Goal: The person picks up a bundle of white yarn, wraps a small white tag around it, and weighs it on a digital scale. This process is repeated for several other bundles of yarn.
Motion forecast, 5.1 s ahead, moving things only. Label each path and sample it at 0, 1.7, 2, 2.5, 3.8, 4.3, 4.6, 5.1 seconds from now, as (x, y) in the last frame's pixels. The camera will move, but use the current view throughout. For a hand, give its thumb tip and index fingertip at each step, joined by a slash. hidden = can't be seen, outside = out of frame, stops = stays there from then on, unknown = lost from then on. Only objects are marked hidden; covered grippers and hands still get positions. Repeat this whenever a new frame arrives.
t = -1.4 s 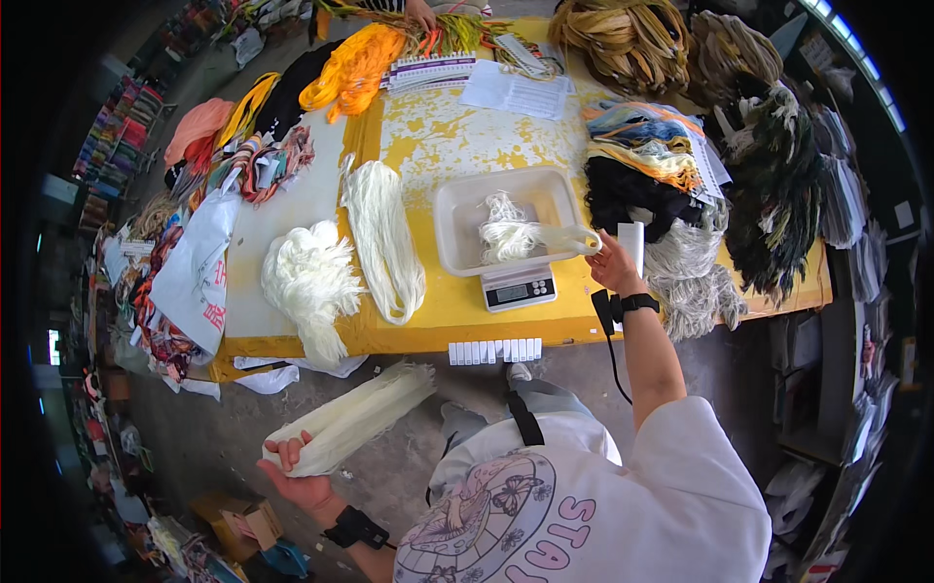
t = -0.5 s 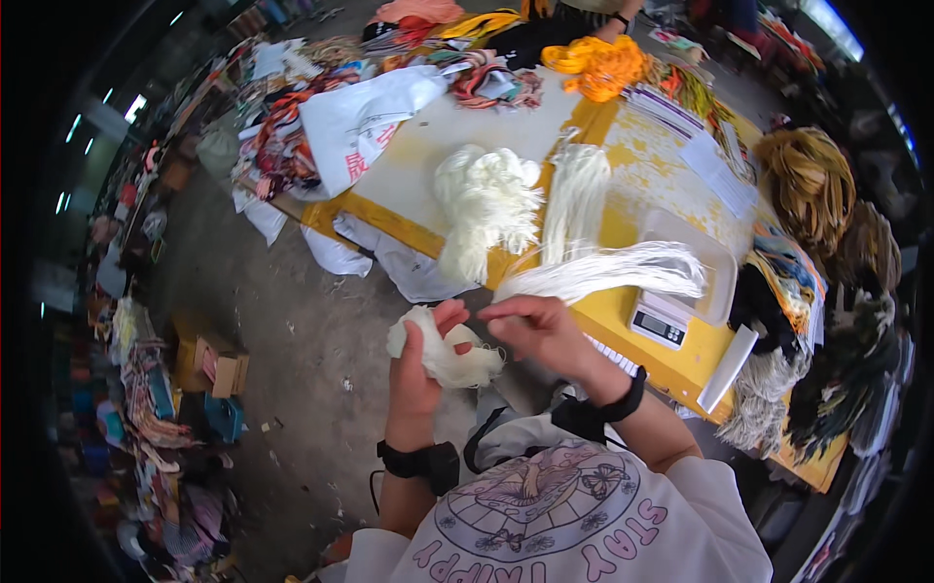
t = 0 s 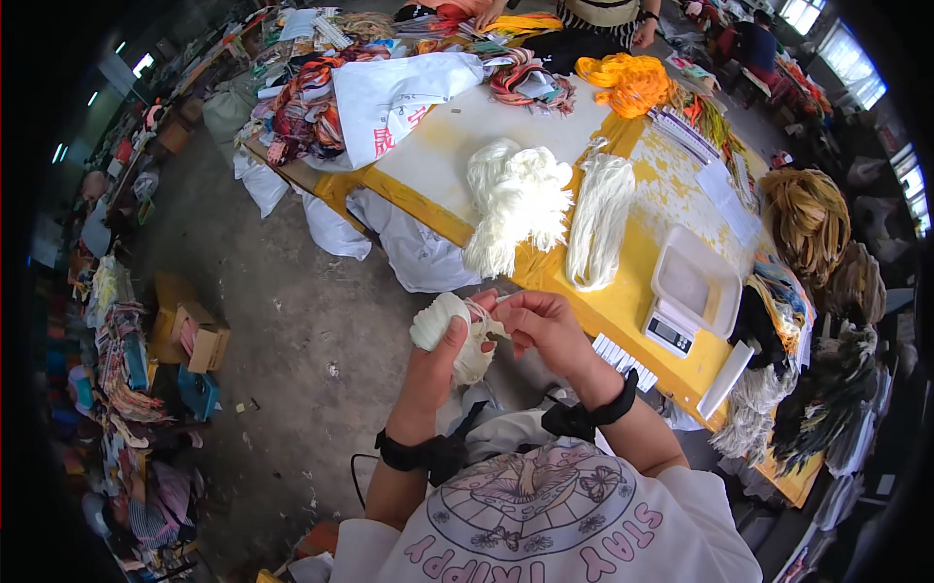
large white yarn bundle: (450, 329) (412, 329) (439, 311) (430, 325) (442, 325) (429, 322) (418, 332) (387, 400)
small white yarn skein: (493, 329) (605, 373) (517, 320) (475, 362) (480, 347) (478, 341) (533, 277) (613, 152)
small white tag: hidden (599, 337) (494, 317) (467, 304) (470, 343) (451, 325) hidden hidden
left hand: (461, 317)/(483, 297) (359, 303)/(366, 305) (473, 322)/(468, 318) (452, 306)/(464, 301) (473, 335)/(468, 335) (462, 328)/(460, 323) (412, 316)/(421, 323) (362, 382)/(371, 387)
right hand: (505, 316)/(496, 319) (585, 343)/(585, 350) (512, 331)/(513, 333) (488, 304)/(483, 309) (492, 347)/(491, 334) (482, 317)/(485, 316) (587, 191)/(590, 189) (628, 169)/(633, 172)

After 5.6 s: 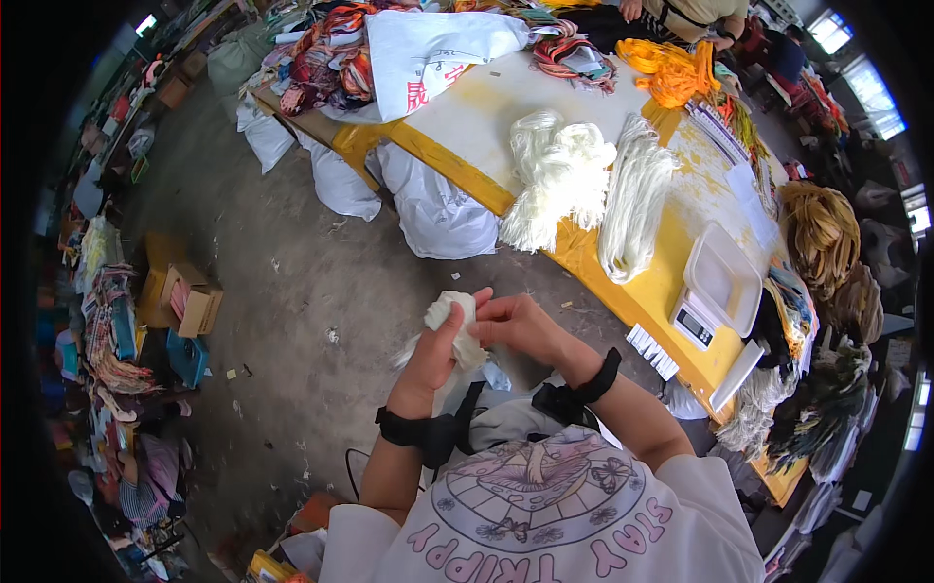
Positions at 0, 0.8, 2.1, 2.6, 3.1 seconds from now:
large white yarn bundle: (452, 321) (523, 309) (533, 345) (515, 353) (466, 341)
small white yarn skein: hidden (557, 296) hidden hidden (776, 205)
left hand: (451, 301)/(483, 296) (543, 302)/(551, 295) (433, 342)/(445, 352) (459, 355)/(461, 373) (398, 350)/(407, 364)
right hand: (477, 329)/(474, 330) (560, 313)/(556, 310) unknown

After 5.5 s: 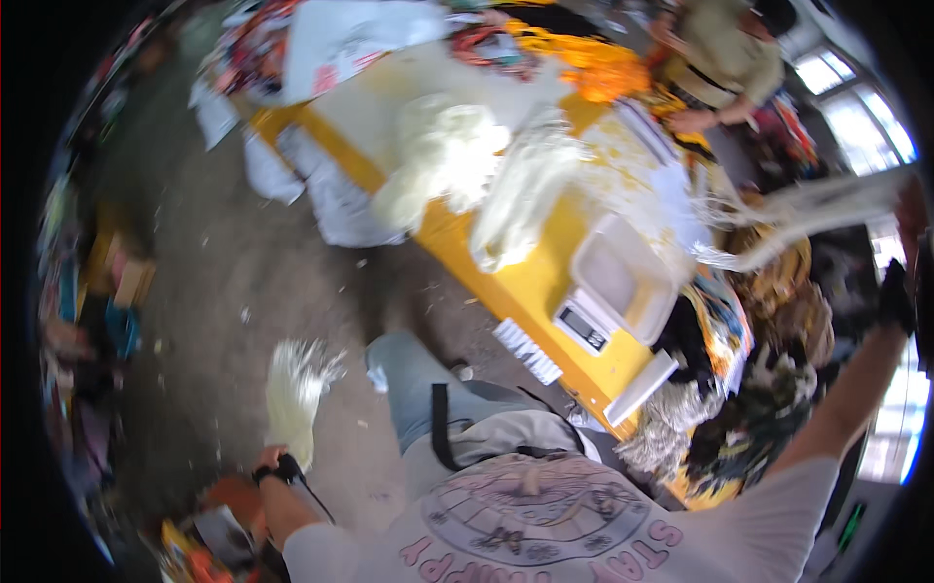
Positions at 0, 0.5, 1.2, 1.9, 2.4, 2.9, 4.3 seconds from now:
large white yarn bundle: (296, 401) (335, 395) (391, 310) (433, 288) (492, 252) (478, 263) (445, 331)
small white yarn skein: (803, 216) (779, 267) (616, 297) (616, 297) (622, 280) (704, 373) (492, 367)
small white tag: hidden (513, 328) (513, 328) (513, 328) (513, 328) (513, 328) (481, 370)
left hand: (285, 451)/(282, 449) (285, 371)/(299, 374) (294, 292)/(315, 266) (385, 219)/(402, 206) (485, 201)/(509, 216) (436, 203)/(466, 201) (475, 356)/(477, 343)

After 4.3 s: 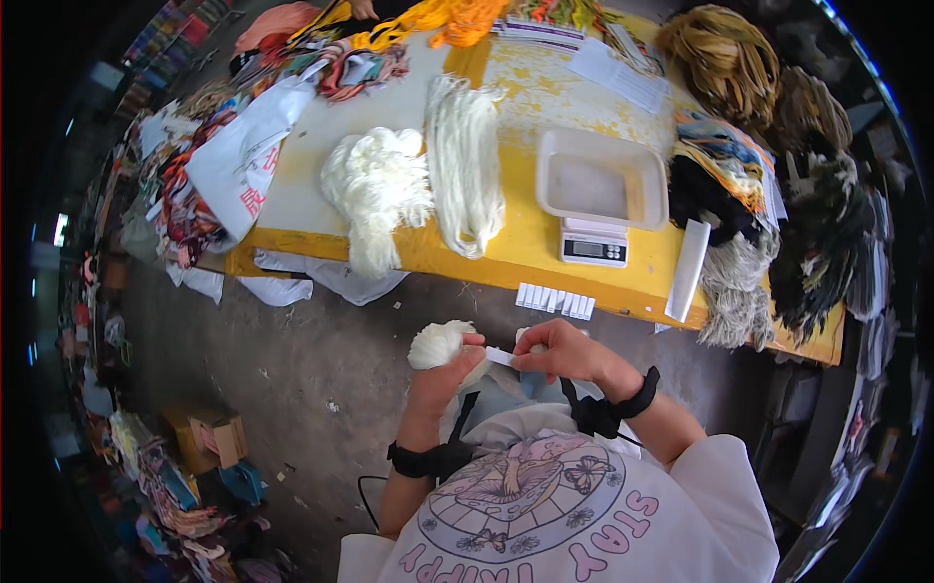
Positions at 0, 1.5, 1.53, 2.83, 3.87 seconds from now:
large white yarn bundle: (441, 347) (340, 321) (341, 321) (337, 393) (334, 344)
small white yarn skein: (522, 340) (420, 314) (420, 314) (450, 127) hidden
small white tag: (499, 356) (401, 304) (401, 303) hidden hidden
left hand: (477, 351)/(475, 339) (371, 318)/(368, 309) (370, 316)/(368, 307) (311, 380)/(321, 375) (341, 329)/(351, 319)
right hand: (518, 361)/(522, 362) (389, 317)/(380, 307) (388, 317)/(379, 306) (436, 166)/(444, 161) (365, 337)/(360, 332)

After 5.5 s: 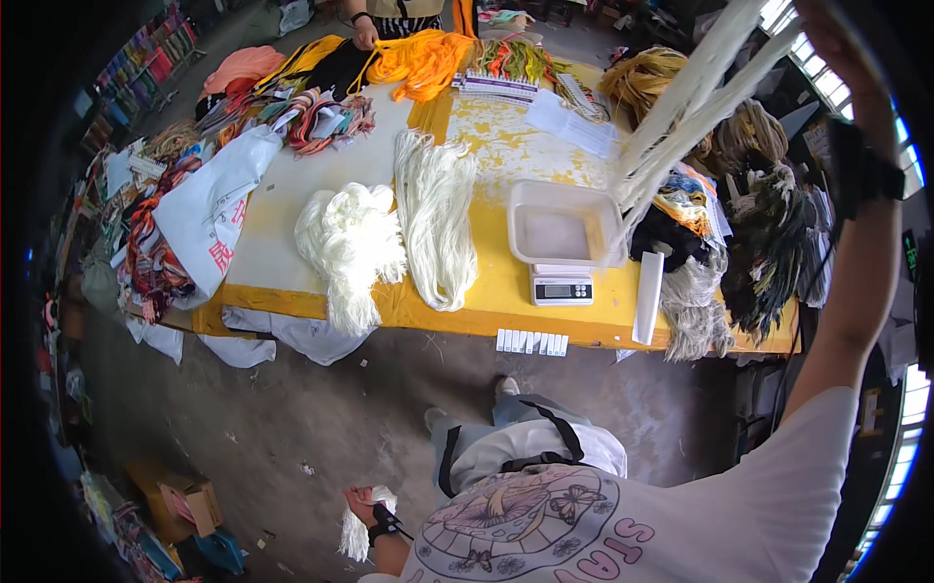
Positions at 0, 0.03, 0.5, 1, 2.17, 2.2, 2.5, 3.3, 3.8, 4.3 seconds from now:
large white yarn bundle: (362, 525) (361, 524) (413, 429) (438, 371) (412, 390) (412, 392) (402, 388) (348, 375) (354, 371) (373, 378)
small white yarn skein: hidden hidden (583, 227) (581, 242) (577, 232) (574, 228) (475, 276) (405, 331) (415, 327) (428, 335)
left hand: (342, 488)/(354, 491) (341, 489)/(353, 491) (350, 465)/(362, 463) (353, 397)/(372, 386) (335, 408)/(351, 402) (337, 408)/(353, 403) (378, 367)/(405, 358) (361, 354)/(376, 343) (374, 351)/(384, 346) (394, 358)/(401, 346)

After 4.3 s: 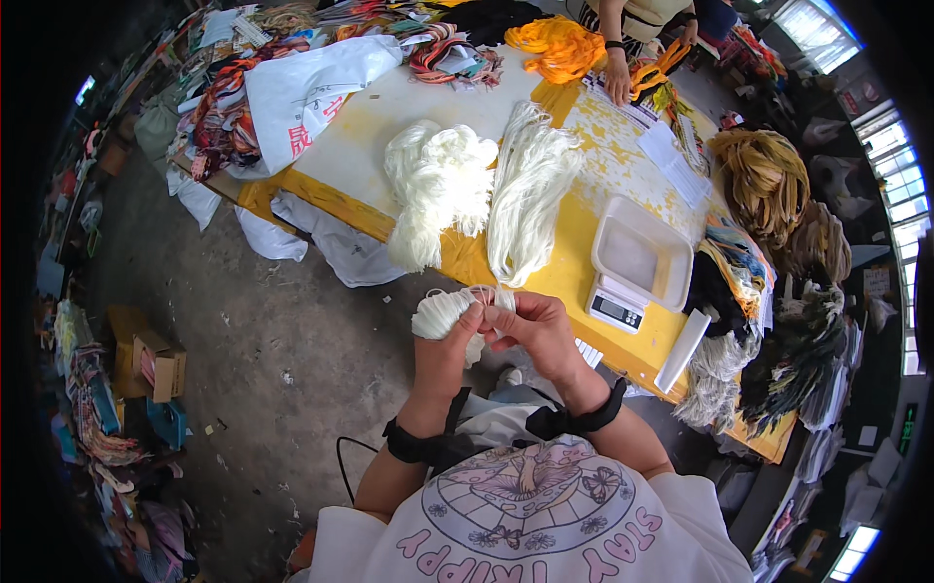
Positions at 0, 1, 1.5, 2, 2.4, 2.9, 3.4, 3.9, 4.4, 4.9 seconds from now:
large white yarn bundle: (444, 318) (445, 334) (370, 394) (344, 470) (402, 400) (438, 369) (436, 375) (455, 369) (403, 353) (364, 341)
small white yarn skein: (504, 299) (514, 295) (672, 245) (787, 209) (655, 263) (654, 273) (654, 273) (669, 279) (569, 326) (415, 355)
left hand: (477, 307)/(485, 298) (415, 319)/(430, 318) (328, 425)/(335, 426) (299, 448)/(309, 452) (327, 424)/(337, 427) (341, 375)/(362, 374) (342, 369)/(367, 366) (369, 362)/(385, 364) (393, 334)/(428, 309) (389, 333)/(407, 321)
right hand: (492, 313)/(484, 312) (568, 283)/(552, 288) unknown

